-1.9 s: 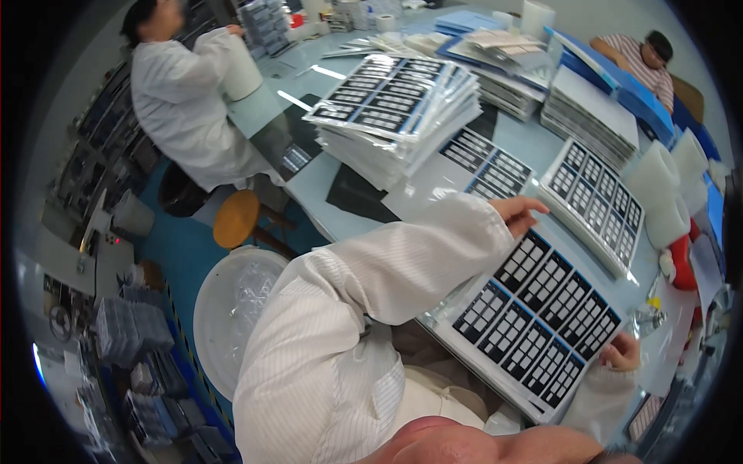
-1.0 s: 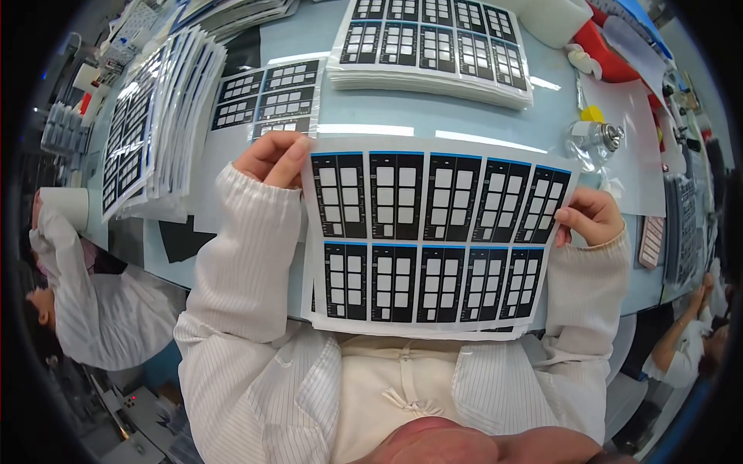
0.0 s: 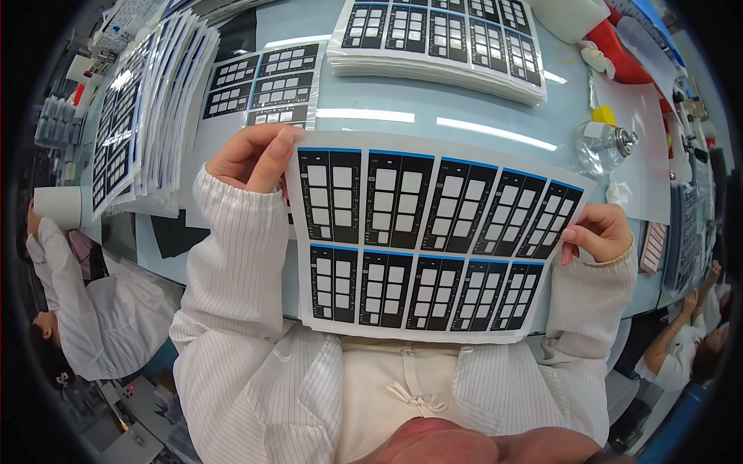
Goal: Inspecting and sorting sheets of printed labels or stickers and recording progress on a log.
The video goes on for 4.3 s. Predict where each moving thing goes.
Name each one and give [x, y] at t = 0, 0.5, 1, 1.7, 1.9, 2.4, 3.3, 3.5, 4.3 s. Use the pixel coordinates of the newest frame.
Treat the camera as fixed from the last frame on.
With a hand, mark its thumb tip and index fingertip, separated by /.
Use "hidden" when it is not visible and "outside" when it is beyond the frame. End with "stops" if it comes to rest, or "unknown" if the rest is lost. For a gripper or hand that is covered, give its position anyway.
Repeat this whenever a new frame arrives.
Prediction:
sheet of black and blue printed labels: [427, 246] [445, 235] [477, 227] [490, 228] [492, 229] [491, 222] [494, 215] [491, 218] [485, 220]
left hand: [284, 141]/[293, 134] [290, 132]/[297, 127] [280, 124]/[287, 117] [281, 119]/[289, 116] [277, 121]/[287, 117] [276, 112]/[287, 100] [324, 134]/[327, 118] [316, 133]/[319, 114] [324, 137]/[319, 114]
right hand: [569, 232]/[561, 231] [575, 227]/[569, 227] [578, 220]/[575, 220] [573, 217]/[571, 217] [579, 218]/[577, 224] [580, 215]/[579, 220] [593, 195]/[585, 196] [595, 195]/[586, 195] [587, 203]/[579, 194]

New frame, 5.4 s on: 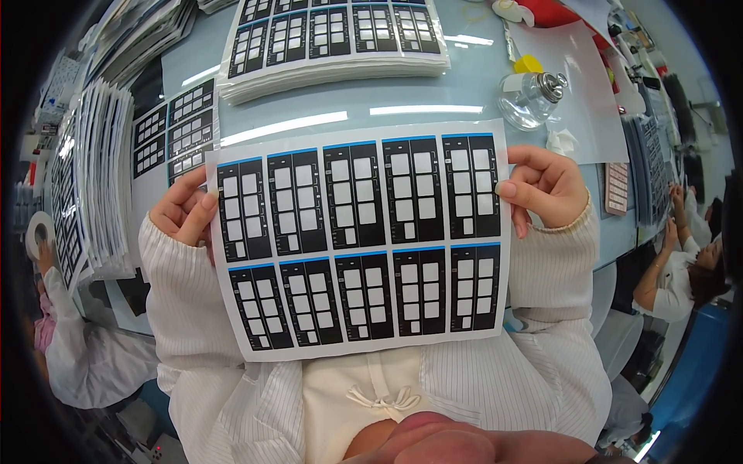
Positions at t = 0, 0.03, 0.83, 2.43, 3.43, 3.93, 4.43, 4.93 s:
sheet of black and blue printed labels: [360, 244] [359, 243] [357, 243] [354, 223] [369, 298] stops
white printed log sheet: [590, 16] [590, 16] [590, 16] outside [363, 112] [391, 118] [384, 113] [355, 334]
thick stack of label sheets: [650, 166] [650, 166] [650, 166] [650, 166] [650, 166] [650, 166] [675, 203] [679, 240]
left hand: [208, 194]/[208, 169] [208, 193]/[208, 168] [208, 197]/[207, 173] [204, 166]/[211, 135] [259, 175]/[261, 92] [294, 135]/[285, 70] [281, 78]/[255, 23] [646, 283]/[632, 240]
right hand: [506, 184]/[491, 160] [506, 184]/[491, 161] [503, 186]/[488, 161] [623, 32]/[616, 22] [575, 122]/[543, 62] [610, 108]/[606, 65] [702, 302]/[671, 265] [693, 313]/[692, 297]

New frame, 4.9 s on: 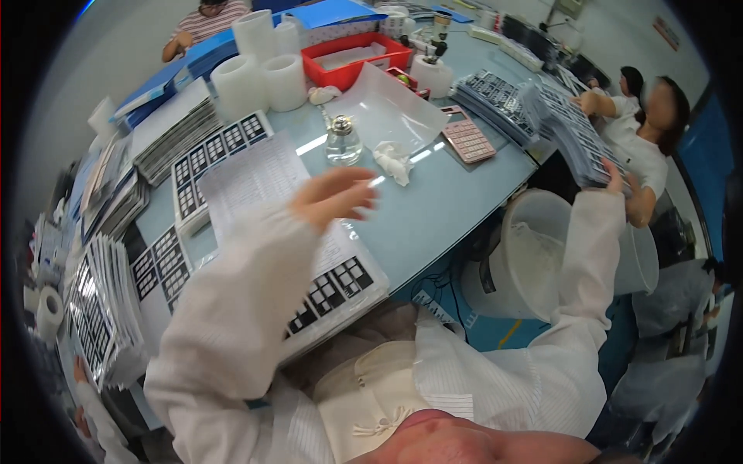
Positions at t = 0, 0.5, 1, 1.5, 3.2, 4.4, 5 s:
white printed log sheet: [258, 191] [258, 191] [258, 191] [258, 191] [268, 222] [228, 227] [228, 233]
thick stack of label sheets: [575, 133] [579, 191] [52, 285] [110, 445] [90, 373] stops
left hand: [367, 186]/[374, 177] [493, 173]/[544, 194] [184, 438]/[147, 398] unknown
right hand: [600, 158]/[593, 151] [614, 201]/[583, 186] unknown

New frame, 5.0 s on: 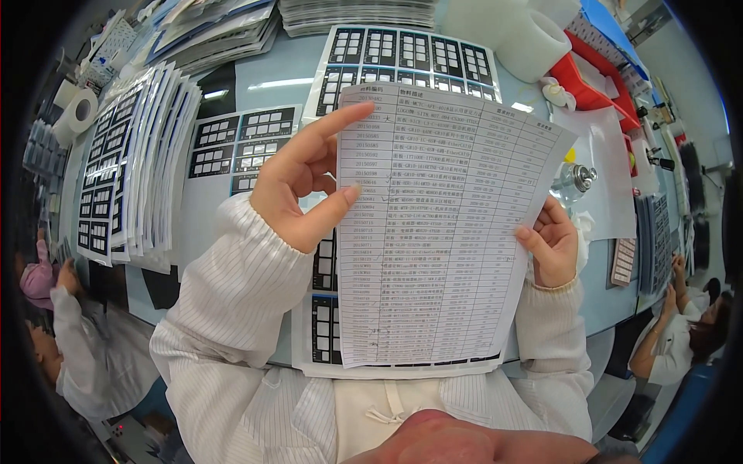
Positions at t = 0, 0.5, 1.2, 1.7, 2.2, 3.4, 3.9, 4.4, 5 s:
white printed log sheet: [435, 226] [431, 234] [446, 238] [472, 220] [476, 222] [455, 241] [499, 220] [577, 246] [567, 272]
left hand: [351, 193]/[360, 111] [351, 184]/[355, 113] [357, 172]/[367, 129] [362, 164]/[367, 120] [363, 163]/[370, 119] [360, 170]/[369, 125] [365, 160]/[368, 114] [377, 138]/[377, 96] [368, 139]/[378, 102]
right hand: [521, 231]/[528, 192] [513, 233]/[520, 195] [509, 246]/[515, 208] [511, 245]/[514, 204] [513, 245]/[514, 206] [509, 251]/[513, 206] [514, 241]/[514, 200] [543, 228]/[537, 191] [553, 233]/[543, 197]

